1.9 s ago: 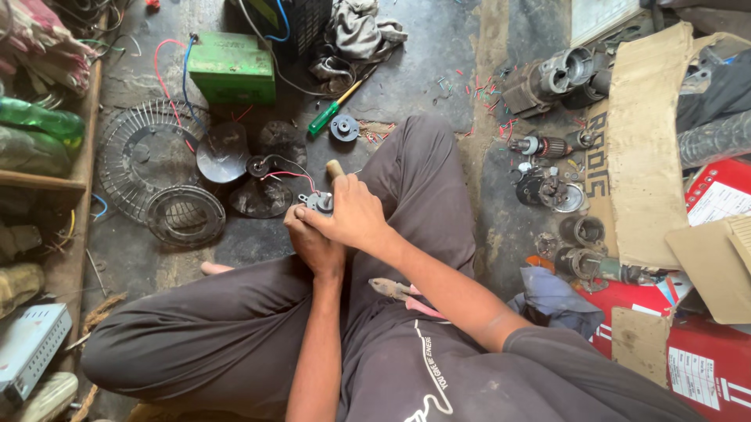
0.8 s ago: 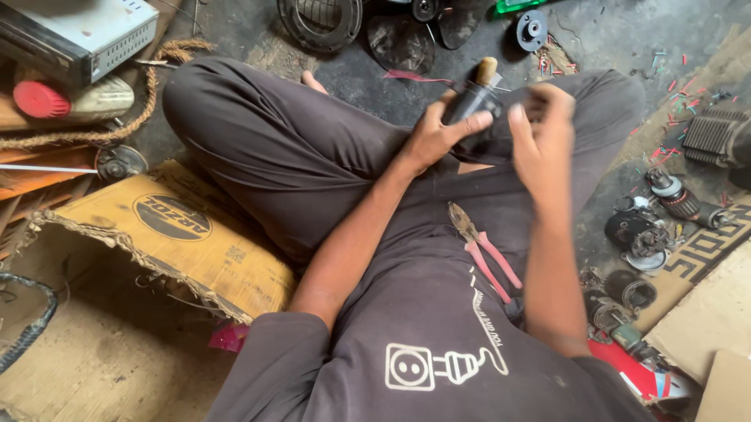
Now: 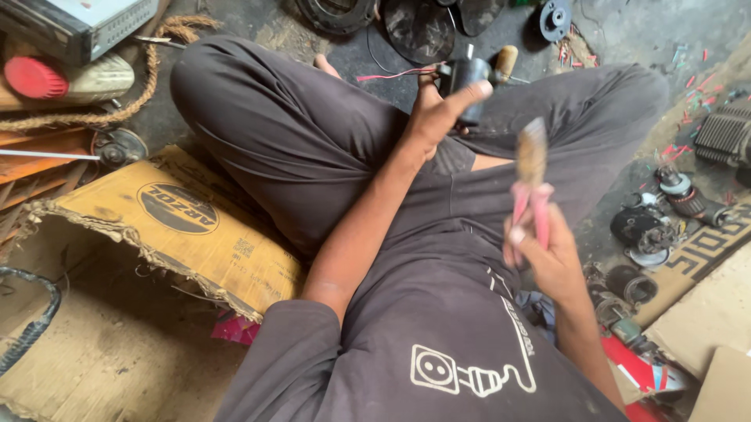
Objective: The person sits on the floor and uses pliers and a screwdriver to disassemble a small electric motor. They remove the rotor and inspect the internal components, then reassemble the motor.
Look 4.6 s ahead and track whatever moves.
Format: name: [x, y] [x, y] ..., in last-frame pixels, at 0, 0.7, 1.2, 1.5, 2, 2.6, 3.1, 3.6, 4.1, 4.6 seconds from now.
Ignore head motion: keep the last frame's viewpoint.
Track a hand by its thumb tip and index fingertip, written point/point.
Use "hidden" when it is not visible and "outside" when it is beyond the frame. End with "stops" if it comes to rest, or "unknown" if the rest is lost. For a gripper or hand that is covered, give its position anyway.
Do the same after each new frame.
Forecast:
small black electric motor with wires: [465, 89] [480, 95] [489, 105] [490, 104] [492, 111] [498, 119] [507, 123] [504, 118] [506, 121] [503, 112]
pink-handled pliers: [532, 190] [553, 141] [536, 153] [572, 175] [555, 138] [583, 137] [573, 156] [599, 157] [565, 181] [562, 253]
left hand: [485, 92]/[461, 65] [492, 115]/[462, 75] [499, 125]/[472, 86] [495, 123]/[468, 87] [498, 130]/[471, 91] [500, 135]/[482, 91] [505, 143]/[489, 99] [516, 151]/[501, 84] [517, 144]/[505, 89] [515, 138]/[493, 81]
right hand: [517, 233]/[518, 220] [537, 161]/[543, 145] [539, 176]/[551, 162] [555, 178]/[567, 158] [545, 177]/[563, 174] [570, 163]/[583, 166] [566, 178]/[580, 184] [577, 206]/[576, 218] [547, 234]/[543, 201] [538, 294]/[528, 231]

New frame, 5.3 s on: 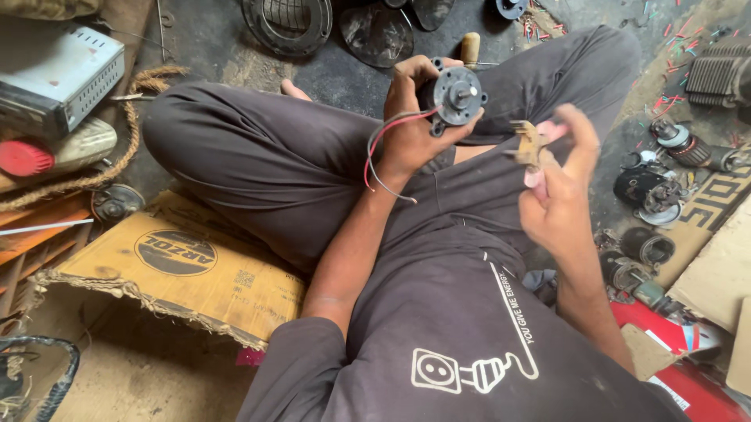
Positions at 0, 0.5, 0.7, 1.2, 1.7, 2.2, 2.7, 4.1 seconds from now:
small black electric motor with wires: [454, 96] [474, 115] [476, 119] [477, 127] [470, 117] [458, 104] [467, 120] [479, 112]
pink-handled pliers: [537, 152] [511, 142] [507, 142] [502, 146] [507, 139] [498, 144] [508, 149] [523, 161]
left hand: [478, 112]/[432, 72] [498, 135]/[463, 90] [500, 134]/[468, 88] [498, 144]/[481, 89] [490, 139]/[477, 82] [476, 106]/[459, 68] [490, 146]/[479, 87] [498, 138]/[466, 53]
right hand: [536, 189]/[519, 148] [503, 186]/[507, 123] [495, 190]/[500, 135] [495, 177]/[492, 152] [508, 170]/[508, 153] [496, 176]/[489, 153] [506, 164]/[506, 161] [507, 196]/[499, 191]

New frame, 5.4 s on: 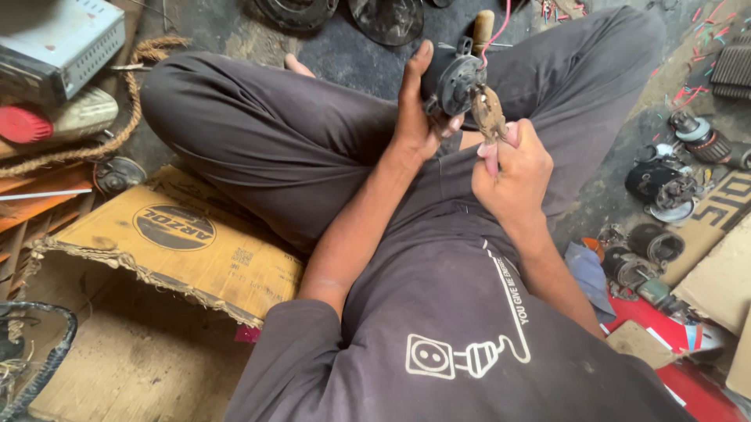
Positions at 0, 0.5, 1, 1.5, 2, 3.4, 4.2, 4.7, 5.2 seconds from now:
small black electric motor with wires: [452, 81] [417, 69] [409, 69] [411, 70] [418, 73] [422, 71] [401, 70] [397, 68] [391, 65]
pink-handled pliers: [494, 134] [502, 184] [469, 184] [464, 181] [461, 182] [477, 167] [452, 160] [447, 158] [445, 168]
left hand: [421, 47]/[470, 69] [399, 58]/[424, 31] [380, 49]/[416, 28] [385, 51]/[421, 28] [397, 45]/[429, 37] [405, 41]/[419, 31] [382, 41]/[397, 18] [381, 39]/[387, 23] [362, 34]/[385, 24]
right hand: [487, 153]/[487, 149] [524, 242]/[493, 214] [510, 236]/[474, 215] [500, 229]/[472, 213] [494, 232]/[482, 213] [517, 222]/[492, 198] [448, 214]/[437, 179] [449, 203]/[444, 171] [444, 215]/[433, 187]

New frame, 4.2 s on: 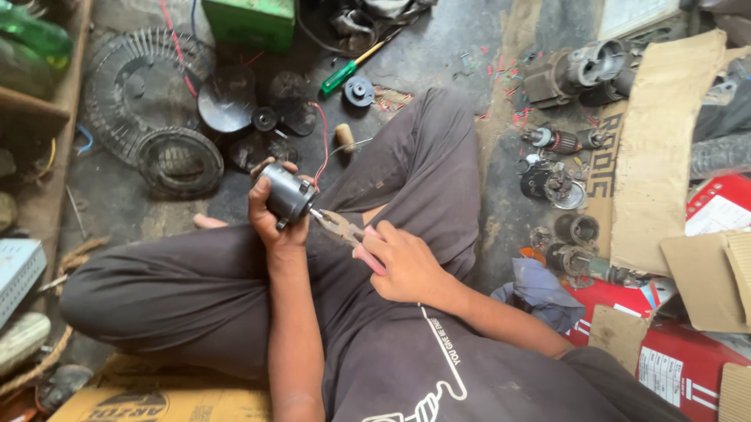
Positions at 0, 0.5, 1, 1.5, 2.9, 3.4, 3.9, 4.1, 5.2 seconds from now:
small black electric motor with wires: [286, 195] [284, 194] [277, 194] [282, 193] [284, 188] [290, 183] [290, 182] [291, 180] [381, 192]
pink-handled pliers: [360, 243] [353, 243] [355, 251] [358, 247] [366, 244] [371, 242] [366, 245] [366, 244] [443, 284]
left hand: [260, 182]/[268, 160] [259, 180]/[263, 166] [243, 183]/[260, 168] [247, 183]/[272, 166] [252, 178]/[270, 164] [263, 172]/[274, 158] [261, 170]/[278, 157] [263, 166]/[286, 156] [343, 175]/[356, 162]
right hand: [378, 289]/[356, 263] [374, 279]/[357, 255] [373, 292]/[354, 272] [386, 283]/[375, 263] [384, 286]/[352, 253] [390, 287]/[358, 253] [386, 290]/[355, 257] [388, 287]/[355, 254] [464, 311]/[448, 293]

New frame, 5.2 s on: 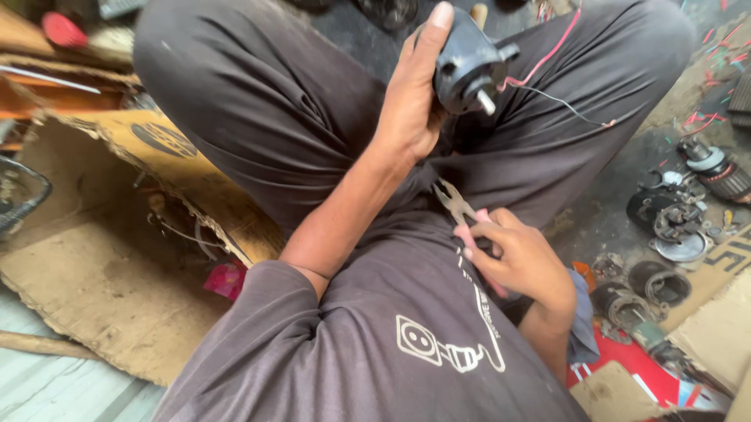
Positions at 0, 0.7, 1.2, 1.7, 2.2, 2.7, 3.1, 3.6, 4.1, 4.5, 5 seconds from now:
small black electric motor with wires: [468, 64] [401, 44] [420, 24] [424, 30] [419, 40] [455, 64] [451, 62] [464, 78] [467, 97] [467, 103] [459, 87]
pink-handled pliers: [471, 226] [471, 187] stops
green-handled screwdriver: hidden hidden hidden hidden [582, 36] [605, 135] [579, 153] [582, 140] [579, 140] [580, 130] [572, 96]
left hand: [438, 5]/[465, 18] [369, 7]/[415, 9] [416, 37]/[402, 10] [409, 21]/[419, 24] [420, 38]/[425, 26] [462, 94]/[448, 34] [463, 89]/[441, 32] [467, 97]/[456, 48] [463, 106]/[471, 61] [459, 114]/[473, 68] [460, 108]/[454, 60]

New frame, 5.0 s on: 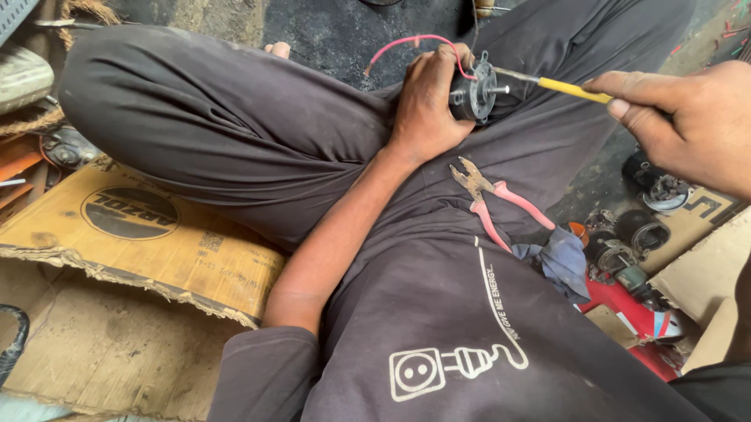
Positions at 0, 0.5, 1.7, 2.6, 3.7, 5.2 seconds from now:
small black electric motor with wires: [472, 91] [470, 89] [433, 59] [430, 36] [441, 75] [431, 98]
green-handled screwdriver: [598, 96] [584, 106] hidden outside stops
wooden-handled awl: [483, 7] [483, 7] [483, 7] [627, 50] [532, 165] [473, 154]
left hand: [471, 111]/[468, 63] [471, 110]/[465, 56] [455, 84]/[447, 22] [450, 51]/outside [481, 109]/[460, 37] [477, 116]/[449, 57]
right hand: [616, 101]/[596, 79] [581, 119]/[573, 91] outside [614, 38]/[643, 13] [529, 127]/[521, 107] [497, 131]/[489, 121]

